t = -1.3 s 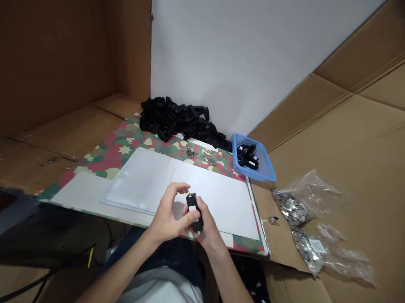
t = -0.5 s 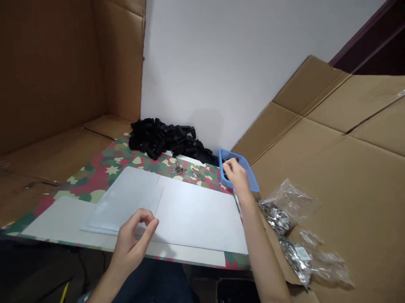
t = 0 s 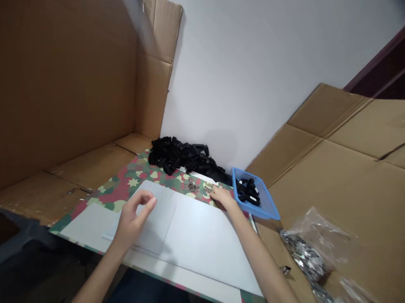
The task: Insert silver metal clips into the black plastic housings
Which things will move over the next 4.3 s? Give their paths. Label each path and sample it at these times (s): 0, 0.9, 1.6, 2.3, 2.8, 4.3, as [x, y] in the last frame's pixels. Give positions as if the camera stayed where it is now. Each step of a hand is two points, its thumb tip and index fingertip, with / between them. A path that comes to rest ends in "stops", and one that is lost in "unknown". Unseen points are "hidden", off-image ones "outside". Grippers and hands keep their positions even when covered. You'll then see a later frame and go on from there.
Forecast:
black plastic housing: hidden [162, 169] [167, 204] [170, 249] [171, 264] [178, 278]
small silver metal clip: hidden hidden [215, 197] [217, 235] [202, 243] hidden
left hand: [153, 198]/[151, 204] [164, 168]/[163, 166] [159, 208]/[163, 213] [173, 240]/[170, 237] [181, 237]/[184, 248] [188, 248]/[189, 261]
right hand: [210, 195]/[211, 191] [213, 191]/[214, 188] [218, 201]/[217, 200] [218, 238]/[220, 235] [206, 244]/[202, 244] [203, 249]/[199, 243]

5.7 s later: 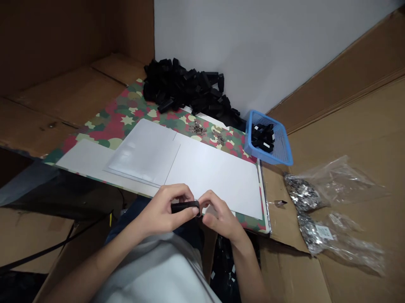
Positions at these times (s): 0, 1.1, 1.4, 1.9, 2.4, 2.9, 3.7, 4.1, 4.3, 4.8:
black plastic housing: [185, 208] [181, 211] [178, 219] [181, 228] [193, 213] [231, 192] [235, 191] [214, 193] [209, 193] [207, 199]
small silver metal clip: hidden hidden hidden hidden hidden hidden [195, 137] [188, 181] [185, 181] [189, 186]
left hand: [198, 207]/[192, 210] [185, 210]/[187, 208] [184, 211]/[182, 218] [188, 220]/[180, 228] [199, 211]/[194, 207] [204, 142]/[201, 139] [199, 138]/[191, 143] [190, 179]/[190, 179] [187, 182]/[184, 183] [191, 190]/[192, 182]
right hand: [202, 215]/[198, 208] [203, 213]/[202, 206] [198, 224]/[199, 218] [200, 236]/[204, 242] [212, 221]/[207, 205] [235, 197]/[230, 187] [236, 196]/[241, 189] [215, 196]/[216, 185] [211, 197]/[209, 186] [208, 203]/[206, 191]

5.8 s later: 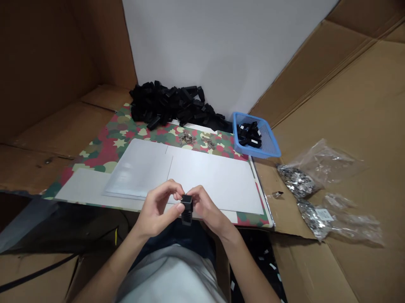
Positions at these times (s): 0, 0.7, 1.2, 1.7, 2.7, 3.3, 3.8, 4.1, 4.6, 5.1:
black plastic housing: [187, 210] [187, 216] [188, 220] [190, 222] [198, 219] [200, 217] [200, 227] [200, 228] [201, 224] [215, 197]
left hand: [183, 202]/[182, 197] [185, 221]/[192, 211] [189, 225]/[194, 218] [191, 227]/[197, 220] [188, 220]/[185, 217] [188, 218]/[186, 217] [187, 226]/[197, 220] [189, 227]/[196, 221] [192, 225]/[195, 220] [176, 200]/[180, 189]
right hand: [195, 200]/[187, 198] [186, 215]/[188, 213] [188, 218]/[194, 215] [191, 220]/[197, 217] [191, 224]/[193, 214] [194, 229]/[196, 208] [205, 231]/[195, 220] [203, 228]/[195, 221] [203, 224]/[195, 219] [212, 183]/[199, 195]

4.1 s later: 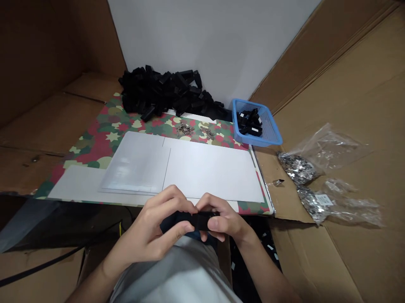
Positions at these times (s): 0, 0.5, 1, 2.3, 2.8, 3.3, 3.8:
black plastic housing: [202, 221] [203, 217] [216, 189] [206, 168] [198, 172] [196, 174] [195, 176]
small white sticker label: hidden hidden hidden [163, 142] [192, 174] stops
left hand: [190, 221]/[197, 215] [194, 218]/[197, 214] [176, 194]/[180, 183] [165, 137]/[163, 139] [190, 172]/[185, 171] [188, 174]/[183, 178] [190, 177]/[183, 165]
right hand: [205, 221]/[197, 214] [205, 217]/[196, 211] [213, 174]/[200, 187] [203, 158]/[204, 161] [204, 160]/[195, 164] [203, 163]/[194, 169] [200, 162]/[188, 169]

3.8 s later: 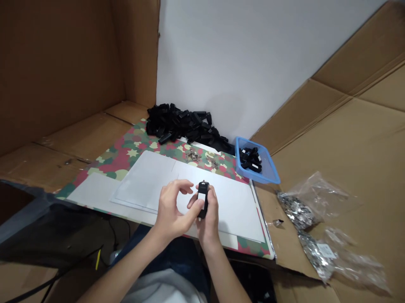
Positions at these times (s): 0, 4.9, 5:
left hand: [198, 200]/[194, 188] [179, 198]/[173, 190] [179, 198]/[171, 190]
right hand: [208, 188]/[196, 192] [195, 213]/[185, 212] [218, 221]/[198, 217]

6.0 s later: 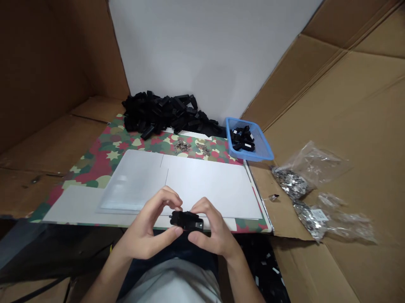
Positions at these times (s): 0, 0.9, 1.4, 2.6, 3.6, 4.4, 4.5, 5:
black plastic housing: [187, 221] [190, 213] [192, 188] [187, 212] [190, 205] [188, 211] [187, 207] [193, 189]
left hand: [179, 223]/[180, 208] [178, 215]/[179, 201] [176, 192]/[177, 174] [173, 218]/[175, 207] [175, 207]/[177, 202] [174, 213]/[178, 205] [174, 212]/[177, 204] [162, 170]/[165, 162]
right hand: [190, 235]/[190, 217] [188, 222]/[186, 208] [188, 196]/[185, 184] [210, 214]/[202, 204] [191, 212]/[193, 199] [180, 225]/[184, 206] [180, 218]/[182, 207] [189, 195]/[189, 186]

